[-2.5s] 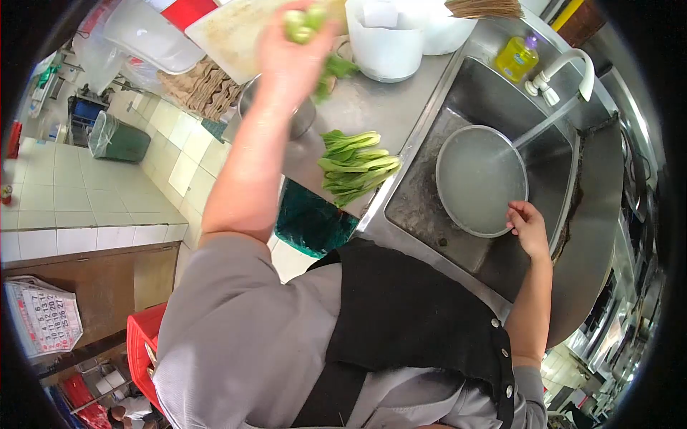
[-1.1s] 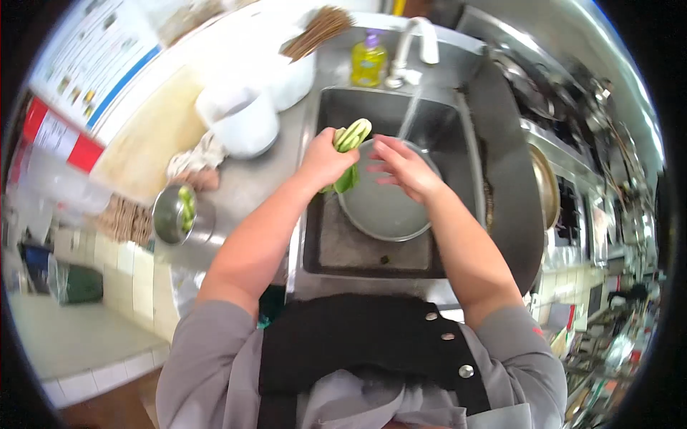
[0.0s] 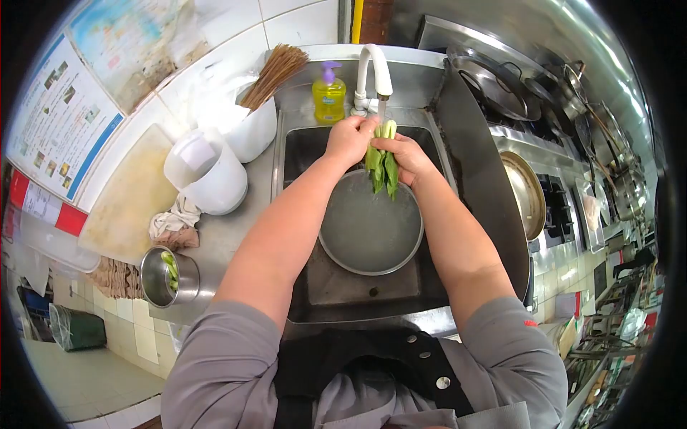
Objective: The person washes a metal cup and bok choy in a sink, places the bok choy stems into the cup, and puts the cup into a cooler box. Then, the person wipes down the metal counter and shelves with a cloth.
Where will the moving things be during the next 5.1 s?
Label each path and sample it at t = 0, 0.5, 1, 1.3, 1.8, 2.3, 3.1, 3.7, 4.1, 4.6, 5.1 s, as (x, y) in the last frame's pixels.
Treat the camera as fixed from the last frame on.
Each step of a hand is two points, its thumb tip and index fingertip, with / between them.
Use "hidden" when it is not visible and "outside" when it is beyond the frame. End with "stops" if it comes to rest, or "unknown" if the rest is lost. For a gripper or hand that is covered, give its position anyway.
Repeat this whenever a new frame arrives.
bunch of bok choy: (382, 158) (386, 151) (386, 151) (384, 151) (384, 152) (372, 145) (372, 147) (372, 149) (374, 146) (369, 145) (352, 141)
left hand: (376, 122)/(368, 126) (371, 126)/(373, 121) (374, 134)/(376, 124) (369, 135)/(372, 125) (373, 140)/(377, 126) (360, 132)/(371, 126) (359, 117)/(359, 122) (368, 122)/(365, 128) (366, 126)/(361, 131) (365, 125)/(369, 125) (353, 114)/(359, 112)
right hand: (375, 140)/(371, 136) (382, 134)/(382, 129) (382, 139)/(380, 132) (383, 137)/(383, 130) (378, 138)/(378, 131) (369, 130)/(364, 124) (369, 135)/(364, 128) (376, 132)/(365, 124) (376, 136)/(369, 131) (380, 125)/(368, 128) (394, 132)/(389, 131)

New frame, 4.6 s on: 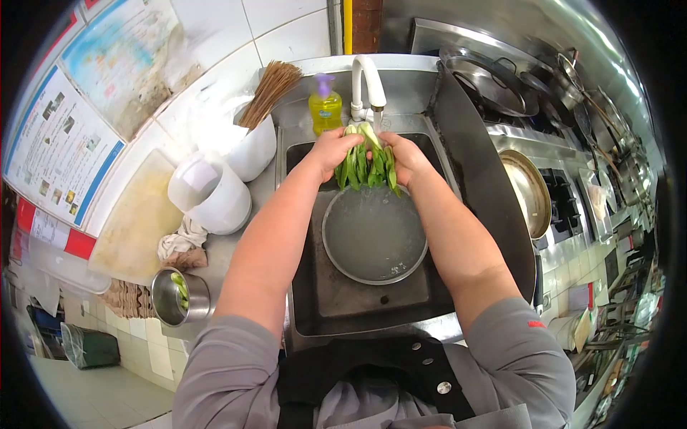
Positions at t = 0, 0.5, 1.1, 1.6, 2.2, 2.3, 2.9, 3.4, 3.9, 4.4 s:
bunch of bok choy: (366, 158) (349, 155) (373, 165) (369, 162) (370, 169) (371, 168) (369, 169) (365, 163) stops
left hand: (362, 138)/(366, 137) (348, 128)/(355, 125) (363, 139)/(365, 144) (361, 137)/(362, 140) (384, 152)/(377, 147) (382, 152)/(373, 146) (376, 142)/(375, 142) (368, 141)/(367, 138) (365, 142)/(365, 138) (368, 151)/(371, 146)
right hand: (377, 136)/(366, 139) (391, 141)/(387, 141) (374, 142)/(374, 141) (376, 144)/(374, 143) (392, 116)/(369, 130) (390, 117)/(367, 126) (381, 122)/(374, 115) (372, 140)/(372, 136) stops

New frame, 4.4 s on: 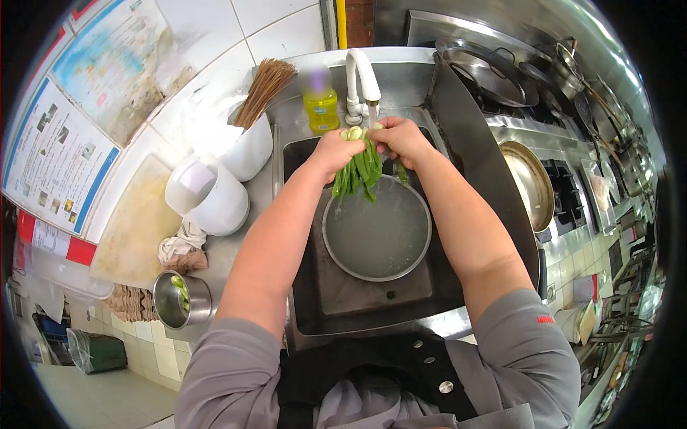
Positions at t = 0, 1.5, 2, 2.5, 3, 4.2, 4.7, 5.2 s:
bunch of bok choy: (359, 162) (360, 159) (359, 157) (369, 156) (345, 185) (295, 246) (155, 300) (172, 298)
left hand: (365, 147)/(368, 141) (365, 137)/(366, 131) (362, 136)/(361, 132) (371, 121)/(379, 128) (361, 168)/(358, 167) (295, 249)/(284, 235) (155, 297)/(137, 289) (165, 318)/(172, 316)
right hand: (369, 136)/(371, 133) (376, 135)/(373, 129) (375, 138)/(373, 130) (374, 128)/(374, 122) (385, 120)/(386, 116) (392, 182)/(388, 188) (403, 238)/(399, 238) (357, 281)/(357, 278)

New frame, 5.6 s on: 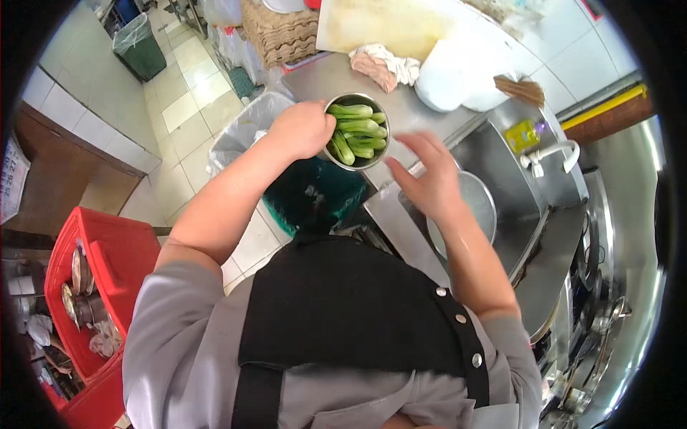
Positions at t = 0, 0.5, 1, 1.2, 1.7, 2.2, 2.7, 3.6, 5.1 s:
bunch of bok choy: (355, 132) hidden hidden hidden hidden (224, 170) (95, 178) (80, 145) (56, 312)
metal cup: (355, 132) (430, 130) (459, 153) (469, 162) (493, 184) (218, 170) (96, 182) (78, 151) (55, 313)
left hand: (329, 114)/(320, 113) (425, 128)/(418, 116) (571, 189)/(570, 180) (581, 214)/(580, 205) (502, 188)/(507, 176) (192, 158)/(203, 143) (69, 187)/(73, 174) (53, 236)/(46, 249) (46, 306)/(45, 320)
right hand: (397, 163)/(403, 142) (391, 147)/(404, 123) (521, 142)/(532, 126) (541, 160)/(551, 145) (467, 189)/(473, 176) (241, 149)/(237, 118) (103, 162)/(108, 168) (77, 139)/(81, 141) (55, 305)/(58, 303)

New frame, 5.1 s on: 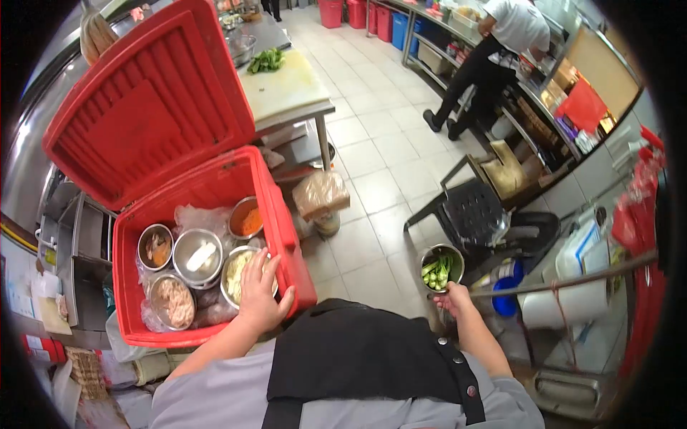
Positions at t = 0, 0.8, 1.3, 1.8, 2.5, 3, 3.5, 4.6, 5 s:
bunch of bok choy: (437, 272) (447, 164) (401, 80) (325, 54) (284, 66) stops
metal cup: (441, 269) (445, 157) (399, 74) (324, 49) (279, 63) stops
left hand: (289, 288)/(278, 256) (374, 104)/(372, 98) (320, 83)/(312, 85) (274, 58)/(269, 60) (275, 61)/(269, 66) (264, 58)/(259, 64) (258, 75)/(252, 82) (294, 51)/(277, 50) (302, 54)/(277, 63)
right hand: (445, 285)/(436, 289) (458, 173)/(456, 171) (414, 79)/(411, 82) (336, 47)/(335, 53) (288, 50)/(280, 50) (281, 43)/(275, 44) (275, 47)/(264, 51) (287, 59)/(261, 53) (282, 60)/(260, 55)

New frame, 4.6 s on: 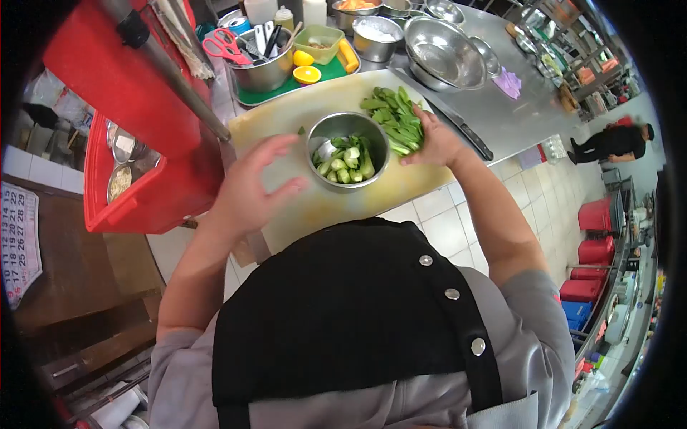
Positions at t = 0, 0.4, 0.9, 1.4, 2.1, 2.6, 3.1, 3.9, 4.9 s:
bunch of bok choy: (347, 160) (359, 160) (359, 166) (359, 167) (370, 185) (363, 183) (355, 180) stops
metal cup: (348, 150) (348, 150) (348, 150) (347, 153) (355, 172) stops
pile of leafy bok choy: (394, 119) (390, 116) (395, 113) (393, 120) (417, 103) (365, 139) (332, 135) (345, 138) (351, 144)
left hand: (298, 182)/(291, 141) (364, 197)/(350, 144) (365, 205)/(359, 150) (361, 205)/(364, 168) (369, 217)/(376, 181) (372, 207)/(371, 178) (333, 186)/(338, 151) (339, 152)/(338, 104) (354, 120)/(348, 118)
right hand: (408, 161)/(417, 103) (402, 150)/(411, 103) (402, 146)/(413, 107) (402, 154)/(412, 112) (417, 134)/(415, 111) (395, 170)/(387, 154) (368, 169)/(361, 157) (376, 147)/(363, 119) (397, 161)/(391, 141)

